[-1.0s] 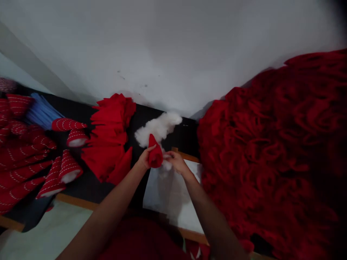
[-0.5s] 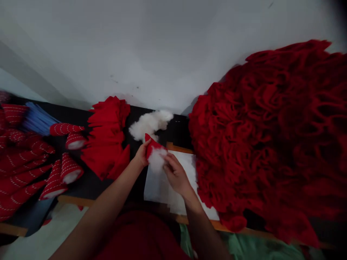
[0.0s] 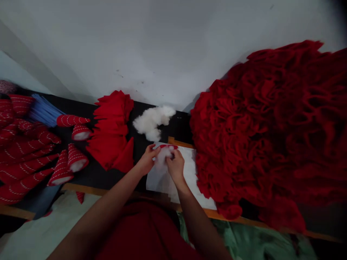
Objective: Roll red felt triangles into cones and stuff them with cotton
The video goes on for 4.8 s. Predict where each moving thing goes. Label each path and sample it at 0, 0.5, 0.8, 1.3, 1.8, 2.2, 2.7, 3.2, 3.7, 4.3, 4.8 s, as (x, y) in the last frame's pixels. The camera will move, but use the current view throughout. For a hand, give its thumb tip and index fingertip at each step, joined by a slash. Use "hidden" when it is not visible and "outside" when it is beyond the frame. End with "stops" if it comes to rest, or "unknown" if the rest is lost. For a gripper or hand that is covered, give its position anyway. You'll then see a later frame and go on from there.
red felt cone: (164, 148) (157, 151) (161, 155) (156, 154) (157, 157) (159, 158) (159, 160) (159, 166) (154, 165) (147, 163) (148, 162)
white cotton tuft: (164, 157) (159, 161) (161, 165) (155, 165) (157, 168) (160, 171) (163, 166) (159, 170) (154, 175) (149, 170) (146, 168)
left hand: (161, 149)/(160, 147) (150, 160)/(150, 157) (158, 164)/(156, 160) (147, 161)/(149, 157) (152, 162)/(154, 158) (159, 166)/(156, 160) (155, 170)/(155, 165) (152, 161)/(154, 163) (150, 165)/(153, 161) (146, 168)/(148, 160) (146, 168)/(146, 161)
right hand: (169, 158)/(166, 154) (161, 163)/(164, 155) (169, 163)/(168, 156) (161, 165)/(159, 158) (161, 161)/(160, 157) (163, 160)/(162, 157) (164, 163)/(165, 159) (162, 161)/(161, 159) (156, 165)/(154, 161) (151, 171)/(151, 162) (152, 167)/(153, 164)

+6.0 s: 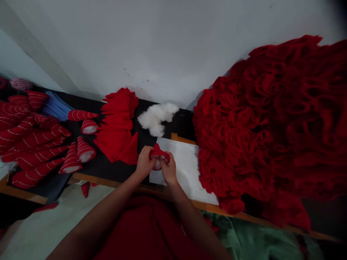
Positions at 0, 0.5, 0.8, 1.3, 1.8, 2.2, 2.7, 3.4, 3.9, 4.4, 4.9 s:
red felt cone: (158, 153) (151, 148) (155, 143) (156, 141) (151, 143) (154, 144) (151, 142) (152, 148) (148, 147) (158, 135) (157, 132)
white cotton tuft: (157, 163) (160, 155) (159, 154) hidden hidden hidden hidden hidden hidden hidden hidden
left hand: (154, 157)/(154, 152) (153, 143)/(154, 141) (150, 137)/(157, 136) (151, 135)/(159, 135) (149, 136)/(153, 136) (151, 137)/(157, 138) (144, 135)/(151, 134) (148, 139)/(154, 140) (145, 141)/(150, 141) (157, 130)/(160, 131) (155, 128)/(157, 129)
right hand: (163, 157)/(164, 153) (167, 154)/(167, 151) (163, 155)/(161, 146) (160, 154)/(155, 146) (155, 156)/(152, 144) (161, 146)/(161, 145) (154, 156)/(149, 146) (148, 159)/(145, 143) (159, 138)/(160, 130) (161, 136)/(161, 136) (187, 142)/(188, 140)

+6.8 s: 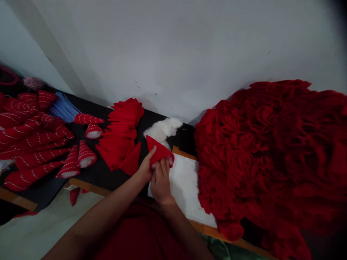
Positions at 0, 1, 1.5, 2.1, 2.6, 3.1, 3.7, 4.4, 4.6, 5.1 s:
red felt cone: (159, 152) (159, 159) (161, 159) (160, 160) (159, 160) (157, 158) (158, 156) (161, 157) (160, 157) (158, 159)
left hand: (156, 147)/(163, 150) (157, 151)/(160, 152) (158, 153)/(161, 152) (157, 151)/(164, 154) (155, 150)/(161, 154) (156, 149)/(165, 153) (163, 153)/(161, 152) (161, 156)/(165, 155) (162, 155)/(168, 156) (155, 151)/(162, 153)
right hand: (158, 171)/(154, 160) (164, 174)/(162, 162) (171, 171)/(169, 163) (167, 175)/(164, 165) (163, 173)/(161, 165) (164, 169)/(162, 163) (167, 169)/(168, 162) (169, 173)/(166, 165) (166, 171)/(164, 164) (172, 167)/(169, 159)

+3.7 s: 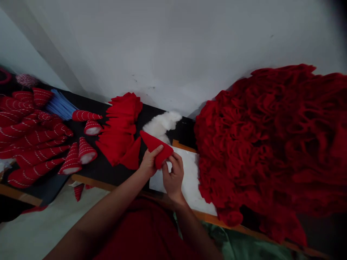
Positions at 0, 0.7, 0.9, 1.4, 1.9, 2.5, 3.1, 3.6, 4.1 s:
red felt cone: (158, 149) (160, 150) (159, 150) (157, 152) (142, 142) (161, 138) (162, 135) (163, 142) (162, 140)
white cotton tuft: hidden hidden hidden hidden (165, 146) (167, 143) (169, 140) (163, 150) (164, 143)
left hand: (162, 146)/(160, 145) (161, 149)/(164, 148) (161, 148)/(168, 149) (155, 145)/(162, 146) (133, 133)/(139, 134) (158, 134)/(163, 135) (161, 130)/(165, 132) (163, 137)/(165, 141) (159, 147)/(156, 139)
right hand: (167, 162)/(167, 155) (168, 165)/(166, 157) (166, 164)/(163, 157) (171, 159)/(169, 152) (167, 153)/(168, 147) (164, 141)/(163, 140) (174, 143)/(174, 140) (169, 147)/(170, 140) (167, 147)/(170, 142)

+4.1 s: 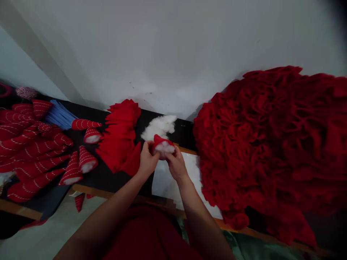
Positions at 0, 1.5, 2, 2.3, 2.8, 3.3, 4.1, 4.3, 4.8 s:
red felt cone: (162, 145) (191, 167) (209, 174) (208, 176) (201, 174) (192, 175) (184, 177) (186, 178) (189, 184)
left hand: (159, 152)/(156, 144) (191, 170)/(189, 166) (202, 174)/(204, 172) (208, 177)/(209, 175) (199, 180)/(191, 171) (185, 179)/(185, 171) (180, 179)/(179, 167) (186, 179)/(190, 172) (186, 180)/(188, 173)
right hand: (167, 152)/(169, 146) (195, 169)/(194, 164) (213, 177)/(211, 170) (211, 177)/(207, 172) (206, 174)/(204, 168) (196, 180)/(197, 168) (189, 180)/(190, 168) (190, 182)/(187, 170) (192, 179)/(191, 171)

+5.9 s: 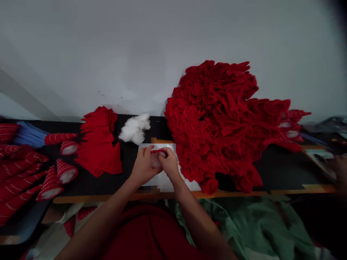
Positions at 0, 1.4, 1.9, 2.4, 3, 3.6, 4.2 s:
red felt cone: (157, 157) (151, 165) (150, 167) (148, 170) (138, 156) (149, 155) (149, 158)
left hand: (158, 166)/(152, 147) (148, 167)/(148, 159) (145, 164)/(147, 161) (145, 164)/(147, 162) (137, 152)/(144, 151) (155, 161)/(145, 142) (154, 165)/(148, 144)
right hand: (160, 156)/(159, 152) (158, 165)/(155, 155) (155, 162)/(154, 154) (155, 165)/(152, 158) (156, 157)/(158, 150) (172, 162)/(167, 158) (162, 163)/(159, 156)

